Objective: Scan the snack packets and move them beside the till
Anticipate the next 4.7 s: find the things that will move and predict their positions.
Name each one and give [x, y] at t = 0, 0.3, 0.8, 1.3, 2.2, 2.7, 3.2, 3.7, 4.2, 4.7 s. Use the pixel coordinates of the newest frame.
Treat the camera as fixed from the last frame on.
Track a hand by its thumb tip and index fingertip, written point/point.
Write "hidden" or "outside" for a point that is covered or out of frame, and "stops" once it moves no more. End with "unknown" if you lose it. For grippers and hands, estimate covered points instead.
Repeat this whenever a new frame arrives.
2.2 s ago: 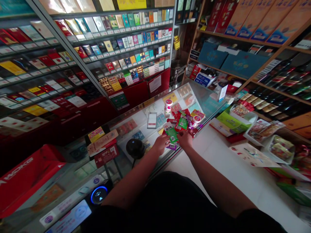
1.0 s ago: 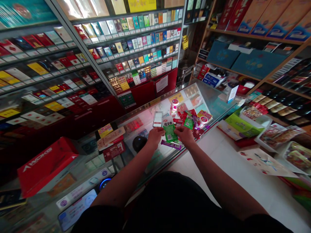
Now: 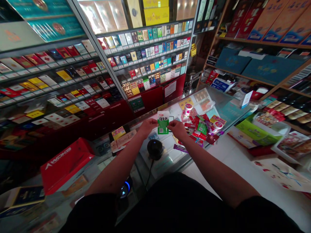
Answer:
green snack packet: [163, 124] [161, 127] [161, 130] [160, 127] hidden hidden [125, 137] stops
right hand: [168, 127]/[168, 126] [165, 129]/[166, 127] [165, 132]/[164, 130] [164, 128]/[163, 126] [164, 129]/[165, 129] [167, 132]/[167, 132] [170, 141]/[170, 140] [178, 157]/[177, 157] [197, 160]/[195, 156] [196, 153]/[195, 151]

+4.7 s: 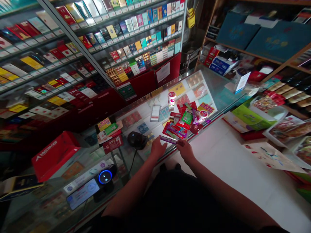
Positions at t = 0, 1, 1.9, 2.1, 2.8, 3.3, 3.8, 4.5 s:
purple candy stick pack: [168, 139] [168, 141] [145, 119] [144, 120] [142, 122] [142, 126] [141, 125] [131, 123]
left hand: [166, 143]/[162, 136] [154, 142]/[154, 137] [124, 124]/[122, 120] [122, 124]/[121, 120] [123, 121]/[123, 120] [125, 125]/[124, 122] [124, 125]/[123, 123] [110, 125]/[109, 124]
right hand: [176, 144]/[177, 142] [172, 144]/[173, 140] [142, 124]/[146, 122] [142, 123]/[146, 120] [143, 123]/[145, 121] [142, 127]/[144, 125] [144, 126]/[145, 124] [132, 120]/[133, 118]

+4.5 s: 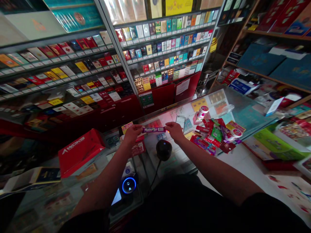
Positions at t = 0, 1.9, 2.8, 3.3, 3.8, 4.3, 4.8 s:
purple candy stick pack: [154, 129] [134, 144] [138, 144] stops
left hand: [144, 129]/[142, 127] [132, 137]/[129, 136] [193, 149]/[193, 144] unknown
right hand: [165, 127]/[165, 125] [139, 139]/[139, 136] [213, 149]/[214, 146] [216, 152]/[216, 149] [214, 152]/[213, 149] [215, 151]/[216, 150] [220, 150]/[218, 148]

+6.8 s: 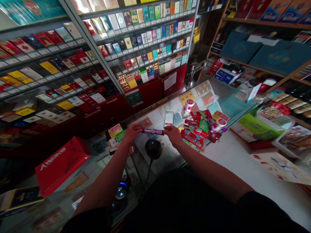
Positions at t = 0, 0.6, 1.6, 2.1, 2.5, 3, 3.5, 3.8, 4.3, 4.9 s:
purple candy stick pack: [153, 131] [153, 134] [138, 133] [123, 145] [122, 158] [124, 163] [123, 163] [129, 161] stops
left hand: [144, 130]/[141, 126] [145, 132]/[142, 128] [126, 135]/[123, 133] [112, 148]/[108, 147] [114, 162]/[112, 160] [118, 166]/[118, 166] [115, 159]/[113, 160] [132, 156]/[132, 155] [178, 156]/[177, 154] [187, 141]/[187, 138]
right hand: [163, 131]/[164, 129] [163, 133]/[164, 131] [149, 129]/[150, 127] unknown

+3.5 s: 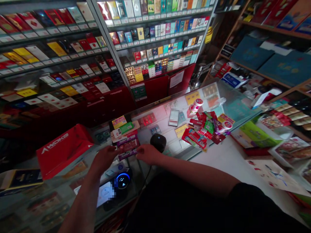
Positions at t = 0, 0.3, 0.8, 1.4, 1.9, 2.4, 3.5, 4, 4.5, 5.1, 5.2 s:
purple candy stick pack: [128, 154] [134, 153] [134, 153] [134, 153] [134, 153] [134, 153] [134, 153] [134, 153] hidden hidden hidden
small green gum pack: [192, 142] [192, 142] [192, 142] [194, 140] [198, 138] [196, 135] [181, 130] [171, 125] [165, 125] [162, 125] [161, 125]
left hand: [120, 149]/[117, 150] [140, 147]/[138, 147] [184, 153]/[183, 151] [191, 140]/[192, 137] [191, 136]/[191, 135] [193, 133]/[191, 131] [173, 127]/[175, 125] [164, 123]/[165, 121] [160, 125]/[160, 121] [156, 125]/[157, 122] [156, 125]/[156, 122]
right hand: [136, 156]/[136, 154] [156, 155]/[154, 152] [200, 152]/[198, 151] [198, 145]/[198, 144] [202, 138]/[201, 141] [201, 137]/[201, 137] [186, 131]/[186, 130] [176, 126]/[177, 125] [171, 125]/[174, 123] [167, 127]/[170, 124] [167, 127]/[170, 124]

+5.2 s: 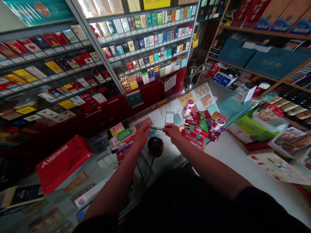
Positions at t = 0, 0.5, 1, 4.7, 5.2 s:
small green gum pack: [156, 128] [155, 130] [155, 132] [109, 156] [109, 156]
left hand: [151, 128]/[152, 126] [150, 130]/[150, 128] [151, 133]/[150, 129] [185, 135]/[185, 131] [189, 135]/[191, 131]
right hand: [162, 129]/[165, 127] [160, 131]/[162, 129] [160, 132]/[162, 130] [197, 139]/[198, 137] unknown

